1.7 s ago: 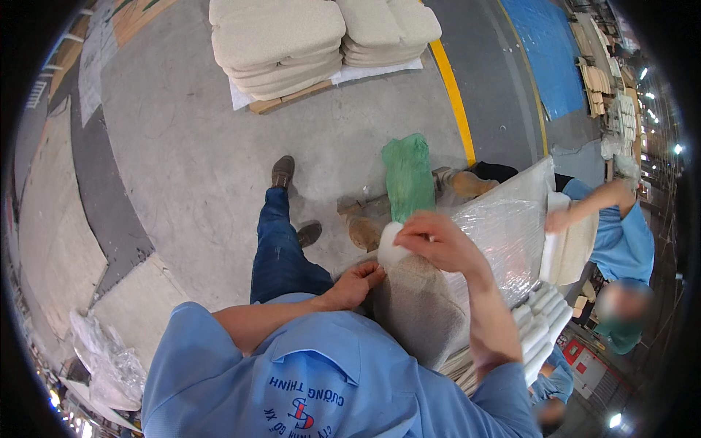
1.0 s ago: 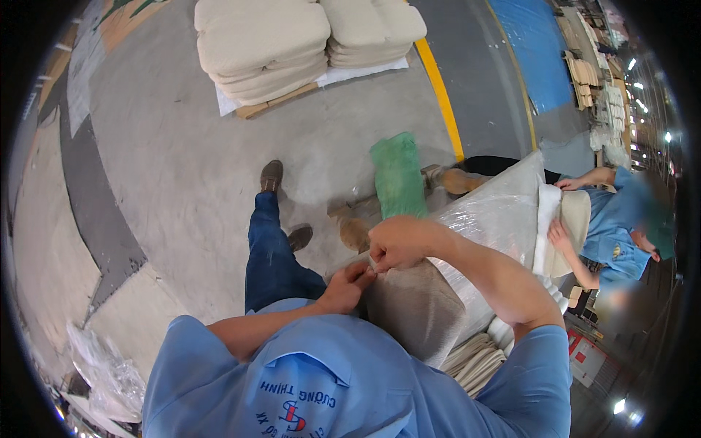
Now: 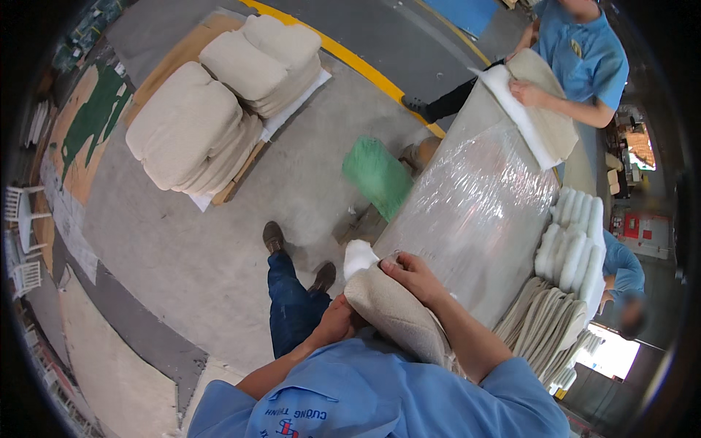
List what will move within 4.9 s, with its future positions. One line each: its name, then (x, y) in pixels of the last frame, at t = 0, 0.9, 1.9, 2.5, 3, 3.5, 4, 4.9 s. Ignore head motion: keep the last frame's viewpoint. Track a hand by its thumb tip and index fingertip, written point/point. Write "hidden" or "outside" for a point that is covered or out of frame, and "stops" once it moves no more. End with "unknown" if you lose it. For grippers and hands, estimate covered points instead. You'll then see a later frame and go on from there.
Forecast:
beige cushion with white padding: (401, 315) (406, 308) (417, 302) (414, 297) (414, 301) (391, 318) (371, 317) (404, 330)
left hand: (359, 293)/(370, 283) (354, 267)/(366, 263) (362, 282)/(359, 289) (364, 269)/(374, 268) (356, 258)/(364, 252) (336, 269)/(346, 263) (400, 259)/(407, 251) (400, 360)/(404, 350)
right hand: (384, 261)/(380, 266) (387, 274)/(391, 275) (362, 284)/(369, 271) (351, 266)/(358, 263) (347, 254)/(357, 252) (387, 226)/(375, 222) (422, 358)/(416, 347) (388, 339)/(384, 328)

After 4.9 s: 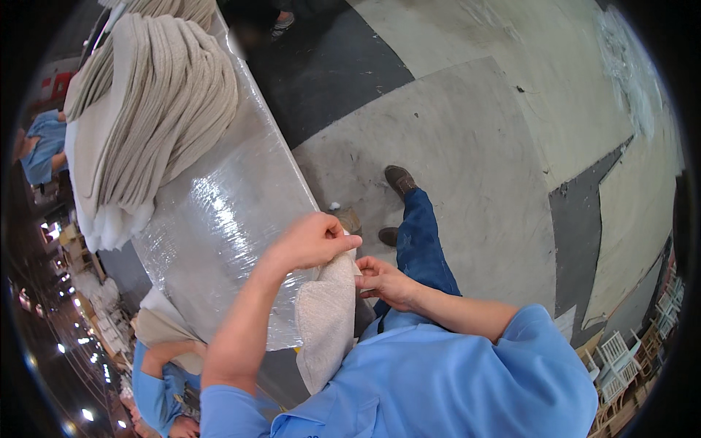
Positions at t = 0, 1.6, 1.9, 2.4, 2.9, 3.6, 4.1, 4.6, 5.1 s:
beige cushion with white padding: (326, 318) (334, 315) (337, 306) (356, 304) (357, 295) (360, 286) (360, 286) (356, 282) (360, 243)
left hand: (350, 239)/(338, 246) (360, 228)/(348, 235) (353, 220)/(346, 224) (354, 209)/(349, 216) (318, 261)/(321, 266) (313, 246)/(314, 251) (315, 217)/(320, 225) (318, 269)/(323, 269) (309, 236)/(315, 242)
right hand: (350, 274)/(350, 269) (390, 202)/(380, 225) (373, 217)/(354, 231) (369, 205)/(360, 221) (374, 227)/(358, 223) (349, 225)/(345, 223) (347, 223)/(337, 222) (348, 197)/(337, 197) (358, 217)/(352, 218)

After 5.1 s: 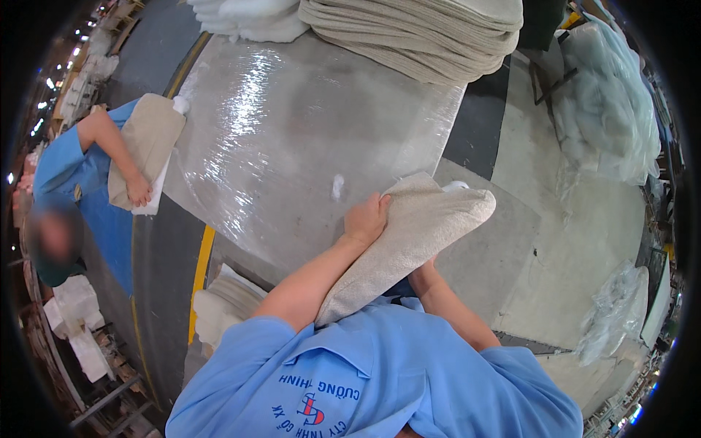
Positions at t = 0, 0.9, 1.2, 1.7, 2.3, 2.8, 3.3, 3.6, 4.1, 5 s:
beige cushion with white padding: (405, 239) (405, 243) (405, 253) (413, 243) (394, 282) (389, 283) (389, 276) (402, 253) (349, 285) (346, 248)
left hand: (390, 199)/(380, 207) (369, 218)/(356, 224) (422, 193)/(410, 192) (435, 181)/(422, 183) (372, 250)/(362, 252) (351, 262)/(340, 269) (338, 267)/(329, 274) (288, 302)/(289, 303) (365, 298)/(353, 281) (359, 275)/(349, 262)
right hand: (417, 222)/(408, 218) (411, 221)/(402, 218) (428, 220)/(421, 217) (424, 215)/(418, 212) (415, 263)/(409, 260) (405, 250)/(399, 248) (407, 245)/(401, 244) (460, 243)/(457, 244) (294, 309)/(298, 307) (324, 331)/(280, 305)

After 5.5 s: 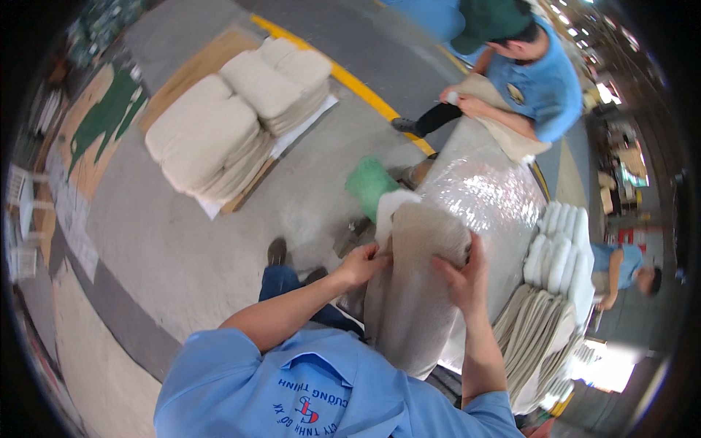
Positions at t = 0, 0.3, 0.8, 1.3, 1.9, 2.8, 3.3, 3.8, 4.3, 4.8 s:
beige cushion with white padding: (416, 287) (426, 256) (364, 306) (359, 299) (366, 304) (366, 319) (366, 305) (362, 300) (335, 313) (344, 302)
left hand: (388, 258)/(384, 261) (465, 208)/(451, 205) (391, 303)/(383, 290) (381, 302)/(380, 292) (389, 318)/(379, 309) (384, 328)/(383, 321) (378, 327)/(381, 318) (371, 329)/(374, 320) (346, 342)/(343, 329) (343, 329)/(341, 321)
right hand: (438, 258)/(459, 229) (487, 278)/(500, 261) (374, 358)/(365, 335) (400, 338)/(391, 336) (399, 338)/(395, 337) (385, 344)/(381, 345) (367, 332)/(361, 328) (361, 334)/(359, 330) (345, 351)/(342, 346) (340, 326)/(341, 327)

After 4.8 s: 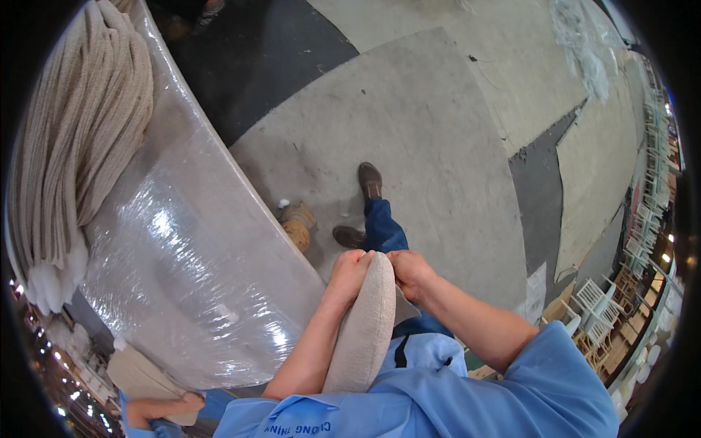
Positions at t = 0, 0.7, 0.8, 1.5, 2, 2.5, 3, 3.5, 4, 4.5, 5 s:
beige cushion with white padding: (364, 324) (373, 334) (372, 330) (362, 324) (355, 327) (357, 331) (348, 327) (324, 314) (281, 324) (271, 424) (322, 346)
left hand: (372, 252)/(371, 271) (377, 250)/(368, 262) (374, 248)/(364, 262) (363, 244)/(355, 260) (355, 249)/(342, 266) (395, 222)/(374, 189) (390, 213)/(375, 186) (302, 270)/(288, 239) (252, 374)/(246, 350) outside/(262, 422) (341, 393)/(345, 360)
right hand: (374, 259)/(375, 260) (381, 239)/(380, 245) (379, 238)/(377, 246) (363, 255)/(364, 257) (368, 265)/(355, 279) (426, 224)/(373, 208) (403, 232)/(359, 221) (390, 257)/(377, 237) (361, 242)/(347, 223) (344, 327)/(328, 320) (349, 319)/(342, 307)

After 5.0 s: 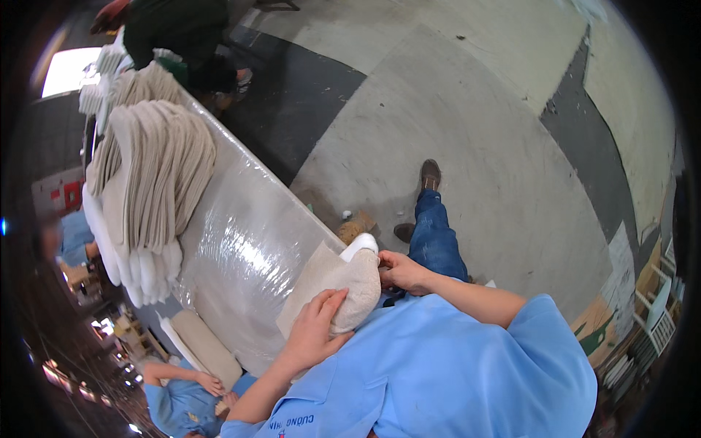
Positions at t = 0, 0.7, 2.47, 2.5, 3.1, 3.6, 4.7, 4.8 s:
beige cushion with white padding: (337, 291) (365, 286) (356, 284) (356, 282) (336, 274) (336, 275) (349, 278) (347, 275)
left hand: (347, 332)/(345, 294) (375, 237)/(379, 227) (391, 239)/(385, 235) (392, 239)/(384, 235) (375, 227)/(372, 224) (374, 218)/(370, 222) (369, 216)/(365, 230) (367, 213)/(362, 231)
right hand: (371, 276)/(366, 267) (410, 248)/(404, 241) (393, 241)/(395, 241) (392, 239)/(394, 239) (373, 258)/(374, 250) (366, 255)/(367, 256) (377, 243)/(378, 245) (377, 245)/(377, 248)

